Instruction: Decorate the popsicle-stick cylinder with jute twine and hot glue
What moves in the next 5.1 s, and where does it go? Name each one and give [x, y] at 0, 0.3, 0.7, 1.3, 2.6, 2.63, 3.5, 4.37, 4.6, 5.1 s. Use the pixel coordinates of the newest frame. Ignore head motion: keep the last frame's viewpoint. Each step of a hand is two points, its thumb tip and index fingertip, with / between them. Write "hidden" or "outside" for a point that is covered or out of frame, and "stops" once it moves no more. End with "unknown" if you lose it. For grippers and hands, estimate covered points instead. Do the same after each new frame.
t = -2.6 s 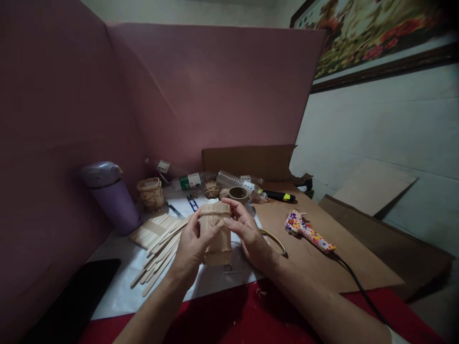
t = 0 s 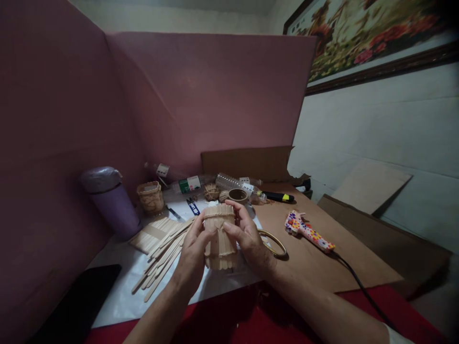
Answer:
popsicle-stick cylinder with twine bands: [220, 237] [221, 238] [219, 238] [219, 238] [213, 234] [213, 234] [214, 234] [208, 225] [211, 227] [225, 235]
floral hot glue gun: [306, 230] [306, 230] [306, 230] [306, 230] hidden hidden hidden [302, 226] [301, 221] [290, 233]
left hand: [216, 226]/[216, 208] [216, 227]/[214, 207] [222, 226]/[217, 210] [222, 225]/[215, 207] [213, 221]/[209, 212] [214, 221]/[209, 212] [218, 224]/[211, 212] [206, 217]/[208, 210] [210, 219]/[210, 213] [224, 228]/[226, 218]
right hand: [225, 224]/[227, 203] [225, 224]/[227, 203] [225, 224]/[226, 201] [226, 223]/[228, 200] [225, 223]/[223, 220] [224, 223]/[223, 220] [226, 216]/[227, 222] [298, 235]/[297, 220] [302, 221]/[298, 224] [284, 250]/[299, 278]

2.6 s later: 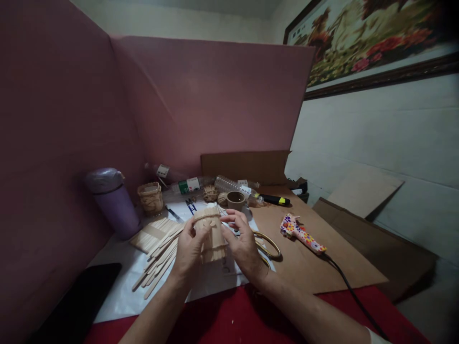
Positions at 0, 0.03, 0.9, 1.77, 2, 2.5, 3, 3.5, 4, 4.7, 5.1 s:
popsicle-stick cylinder with twine bands: [211, 235] [211, 235] [212, 235] [207, 226] [209, 229] [223, 236] [226, 240] stops
floral hot glue gun: hidden hidden hidden [296, 229] [296, 224] [282, 235] [264, 234] stops
left hand: [211, 223]/[207, 214] [212, 223]/[208, 214] [216, 226]/[209, 214] [205, 219]/[207, 212] [209, 221]/[209, 214] [222, 230]/[224, 220] [228, 233]/[231, 217] stops
right hand: [223, 224]/[221, 221] [222, 224]/[221, 222] [224, 218]/[225, 224] [292, 237]/[292, 222] [296, 224]/[293, 226] [277, 251]/[290, 277] [260, 247]/[275, 273] [259, 246]/[273, 271] [258, 246]/[272, 271] [259, 245]/[272, 271] [260, 242]/[274, 272]

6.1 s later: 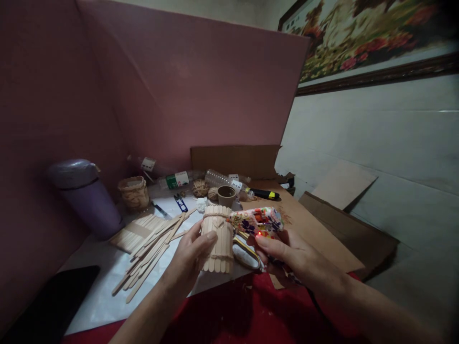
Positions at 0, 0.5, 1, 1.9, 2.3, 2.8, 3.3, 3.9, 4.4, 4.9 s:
popsicle-stick cylinder with twine bands: [217, 239] [218, 240] [215, 236] [181, 218] [196, 225] [210, 234] [210, 234] [211, 236] [211, 235] [194, 225]
floral hot glue gun: [260, 223] [264, 220] [282, 218] [286, 224] stops
short piece of jute twine: hidden hidden hidden hidden [216, 211] [217, 219] [216, 222] [217, 224] [221, 220] hidden
left hand: [218, 230]/[220, 215] [219, 230]/[223, 218] [216, 227]/[218, 220] [178, 210]/[183, 210] [194, 216]/[197, 215] [210, 223]/[210, 214] [213, 224]/[212, 214] [214, 225]/[212, 216] [213, 225]/[213, 217] [197, 219]/[193, 215]
right hand: [254, 235]/[264, 261] [260, 232]/[267, 259] [284, 219]/[283, 214] [210, 239]/[208, 239] [218, 211]/[216, 213] [222, 219]/[222, 217] [218, 223]/[219, 223] [218, 220]/[221, 223] [221, 219]/[224, 222] [223, 231]/[217, 234]

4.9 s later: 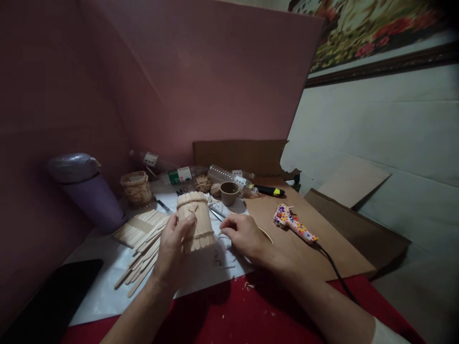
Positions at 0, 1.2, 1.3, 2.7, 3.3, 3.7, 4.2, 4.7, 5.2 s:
popsicle-stick cylinder with twine bands: [195, 222] [206, 226] [209, 228] [220, 237] stops
floral hot glue gun: [292, 223] [296, 218] [297, 217] [261, 232] stops
left hand: [198, 216]/[194, 212] [208, 222]/[208, 214] [212, 225]/[211, 215] [223, 233]/[225, 217] stops

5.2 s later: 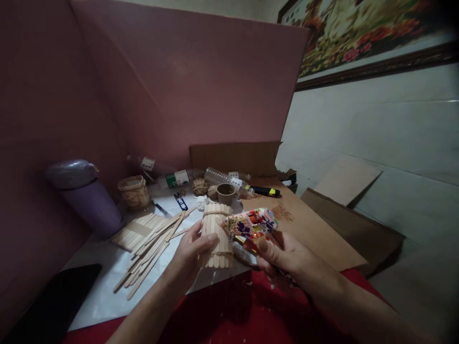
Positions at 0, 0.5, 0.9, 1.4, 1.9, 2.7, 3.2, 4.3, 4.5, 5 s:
popsicle-stick cylinder with twine bands: [217, 235] [217, 235] [217, 235] [216, 235] [216, 236] [221, 247] [178, 211] [206, 230] [211, 235] [213, 238]
floral hot glue gun: [253, 226] [253, 227] [253, 227] [253, 226] [256, 225] [272, 199] [274, 215] [280, 220] stops
left hand: [219, 232]/[221, 218] [220, 233]/[222, 218] [220, 233]/[221, 218] [219, 233]/[221, 217] [218, 232]/[221, 216] [220, 236]/[228, 233] [169, 208]/[182, 198] [205, 227]/[209, 212] [213, 231]/[214, 214] [215, 235]/[213, 213]
right hand: [255, 237]/[263, 262] [253, 236]/[265, 263] [254, 237]/[264, 263] [254, 236]/[264, 262] [256, 234]/[263, 260] [279, 204]/[275, 235] [275, 218]/[278, 216] [224, 213]/[226, 216] [222, 222]/[221, 222] [220, 221]/[222, 223]

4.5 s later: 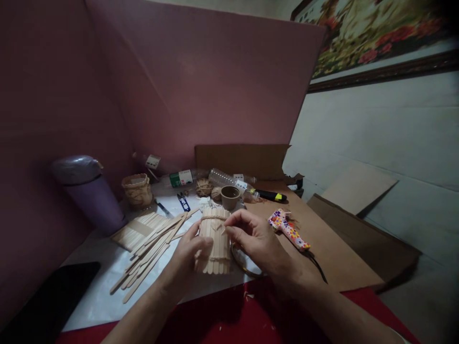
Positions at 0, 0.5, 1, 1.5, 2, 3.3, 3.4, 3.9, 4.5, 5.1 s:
popsicle-stick cylinder with twine bands: [214, 241] [216, 243] [215, 245] [213, 247] [211, 247] [213, 251] [213, 251] [213, 251] [213, 251] [218, 251]
short piece of jute twine: [223, 227] [221, 230] [221, 232] [219, 235] [215, 237] [216, 241] [216, 241] [216, 241] [217, 241] [220, 238]
right hand: [226, 227]/[225, 227] [224, 226]/[226, 228] [223, 228]/[223, 231] [224, 230]/[222, 234] [222, 231]/[228, 214] [219, 237]/[226, 216] [219, 238]/[226, 217] [221, 237]/[226, 216] [221, 238]/[225, 215] [225, 231]/[225, 215]

